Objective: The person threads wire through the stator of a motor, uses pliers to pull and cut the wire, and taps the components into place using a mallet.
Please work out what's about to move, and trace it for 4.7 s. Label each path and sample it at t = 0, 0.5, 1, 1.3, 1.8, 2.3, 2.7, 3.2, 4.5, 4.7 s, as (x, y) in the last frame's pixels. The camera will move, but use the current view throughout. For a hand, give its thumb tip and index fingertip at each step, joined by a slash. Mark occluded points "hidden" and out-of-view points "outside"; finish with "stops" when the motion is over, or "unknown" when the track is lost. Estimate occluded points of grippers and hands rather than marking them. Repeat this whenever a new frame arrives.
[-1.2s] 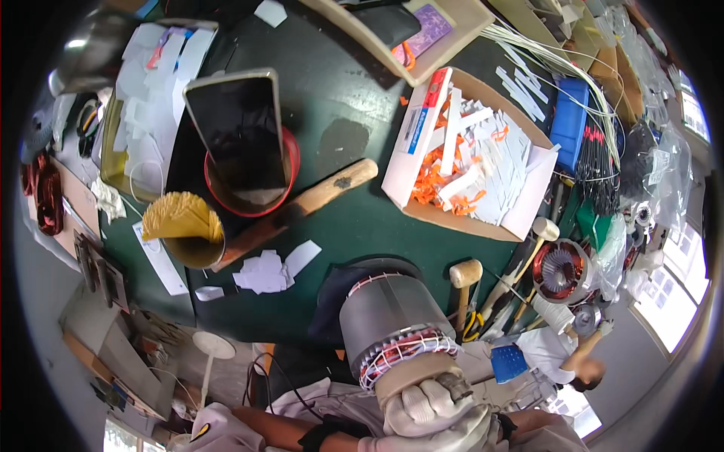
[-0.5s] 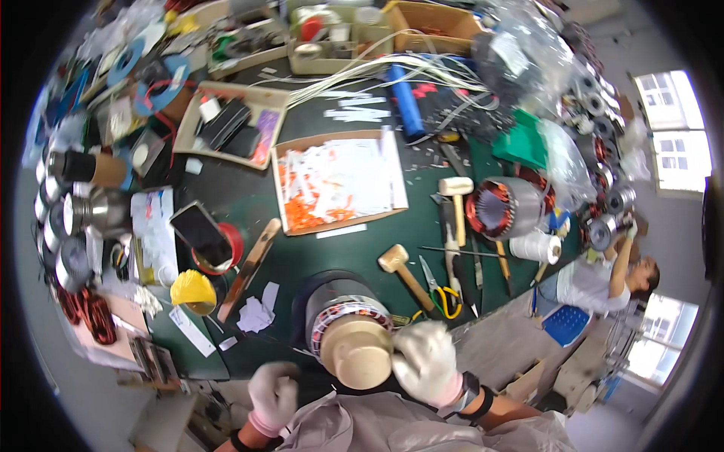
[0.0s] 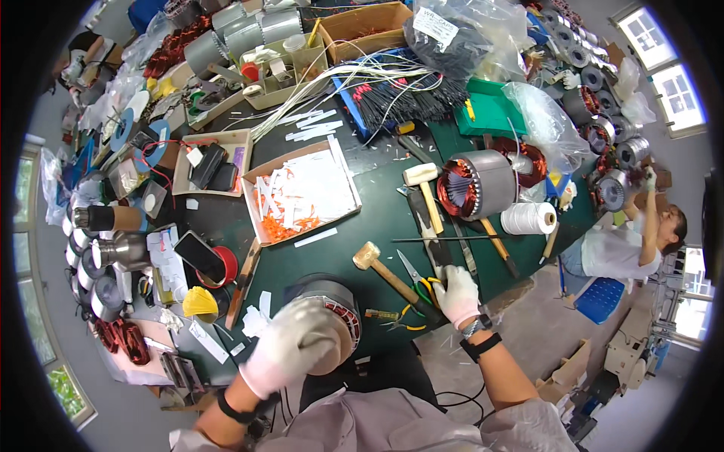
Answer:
grey motor stator with laced copper windings: (330, 313) (330, 315) (326, 312) (324, 318) (327, 313) (322, 315) (314, 322) (309, 319) (309, 317) (311, 310)
round tan shaping plug: (321, 342) (322, 339) (321, 340) (320, 343) (321, 346) (317, 349) (314, 353) (308, 352) (305, 344) (305, 344)
flat wooden paddle with black end: (429, 235) (426, 233) (386, 274) (343, 298) (358, 268) (339, 279) (351, 210) (312, 298) (313, 276) (315, 280)
left hand: (329, 344)/(333, 318) (333, 336)/(331, 329) (337, 342)/(323, 327) (340, 345)/(334, 334) (337, 347)/(330, 340) (342, 359)/(334, 345) (339, 366)/(333, 353) (329, 366)/(324, 353) (326, 358)/(326, 345) (333, 369)/(334, 352)
right hand: (436, 285)/(445, 276) (430, 279)/(442, 265) (416, 309)/(413, 278) (377, 326)/(381, 307) (375, 310)/(382, 297) (389, 321)/(386, 298) (386, 279)/(388, 269) (374, 325)/(373, 309) (377, 312)/(378, 297) (373, 318)/(371, 306)

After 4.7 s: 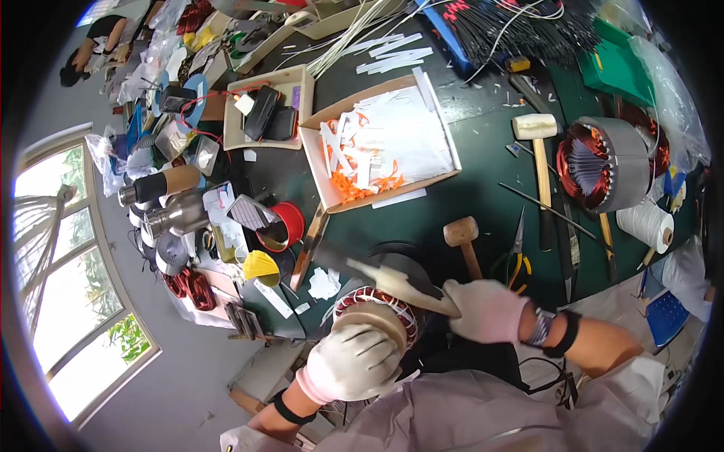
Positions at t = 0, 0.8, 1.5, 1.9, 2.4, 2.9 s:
grey motor stator with laced copper windings: (381, 298) (391, 294) (393, 301) (397, 319) (386, 328) (374, 366)
round tan shaping plug: (369, 331) (378, 336) (380, 336) (382, 340) (376, 335) (354, 365)
flat wooden paddle with black end: (387, 279) (435, 209) (399, 287) (409, 279) (422, 280) (466, 323)
left hand: (392, 371)/(397, 357) (400, 365)/(405, 346) (402, 373)/(413, 360) (402, 346)/(401, 342) (388, 350)/(384, 323) (372, 367)/(350, 352)
right hand: (452, 317)/(453, 299) (468, 292)/(477, 278) (463, 321)/(467, 302) (465, 330)/(472, 315) (429, 341)/(445, 334) (449, 382)/(474, 370)

